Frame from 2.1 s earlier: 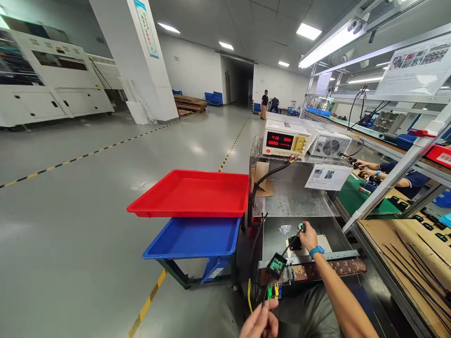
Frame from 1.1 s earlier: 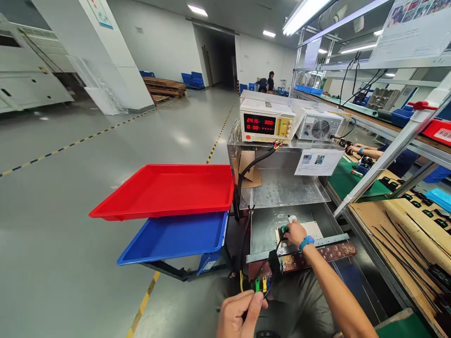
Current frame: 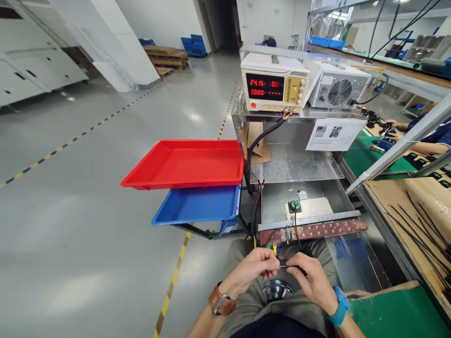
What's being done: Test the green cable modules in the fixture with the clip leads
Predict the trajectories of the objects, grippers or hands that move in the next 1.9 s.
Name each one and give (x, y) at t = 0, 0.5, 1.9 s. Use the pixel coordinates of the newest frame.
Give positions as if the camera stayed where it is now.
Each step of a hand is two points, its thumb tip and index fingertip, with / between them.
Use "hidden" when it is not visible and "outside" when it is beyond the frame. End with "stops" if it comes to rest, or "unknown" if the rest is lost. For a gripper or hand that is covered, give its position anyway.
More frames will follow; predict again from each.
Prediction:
left hand: (282, 263)/(275, 269) (269, 255)/(275, 264) (263, 253)/(269, 250)
right hand: (290, 269)/(285, 271) (279, 257)/(282, 264) (274, 256)/(272, 258)

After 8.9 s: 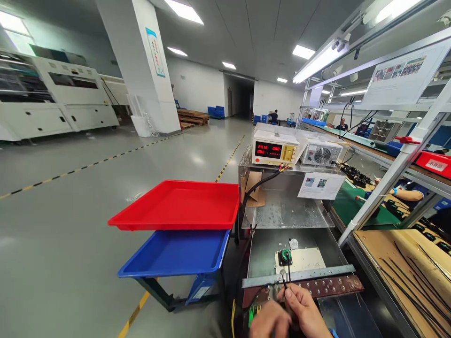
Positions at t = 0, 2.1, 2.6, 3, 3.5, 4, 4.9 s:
green module with black cable and box: (289, 277) (295, 277) (293, 274) (299, 286) (300, 291) (302, 293) (300, 286)
left hand: (283, 299)/(288, 308) (250, 321)/(257, 317) unknown

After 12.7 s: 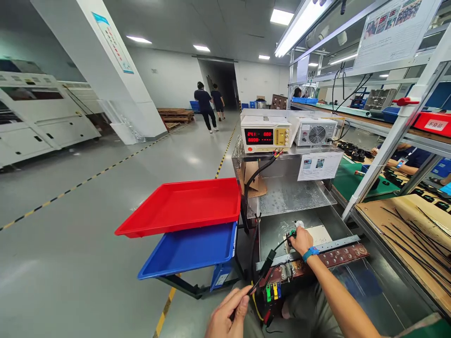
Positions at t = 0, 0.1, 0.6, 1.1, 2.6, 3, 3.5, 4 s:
green module with black cable and box: (268, 262) (272, 260) (296, 262) (301, 263) (303, 269) stops
left hand: (251, 295)/(254, 287) (256, 292)/(260, 285) (310, 300)/(301, 320) (289, 276)/(290, 274) (267, 296)/(270, 290) stops
right hand: (292, 236)/(296, 233) (291, 236)/(296, 233) (292, 243)/(294, 249) (303, 282)/(298, 295) (283, 302)/(279, 303) (280, 303)/(276, 301) (276, 303)/(277, 301) (276, 304)/(277, 303)

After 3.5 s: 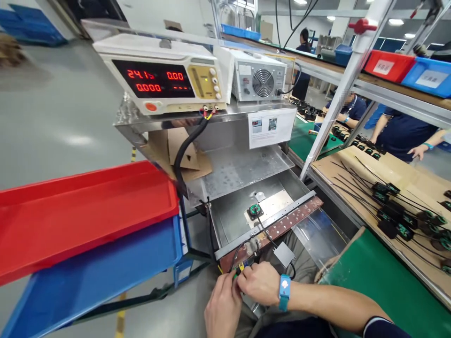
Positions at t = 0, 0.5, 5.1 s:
green module with black cable and box: (271, 239) (269, 240) outside
left hand: (231, 283)/(236, 274) (228, 284)/(236, 275) (447, 280)/(436, 270)

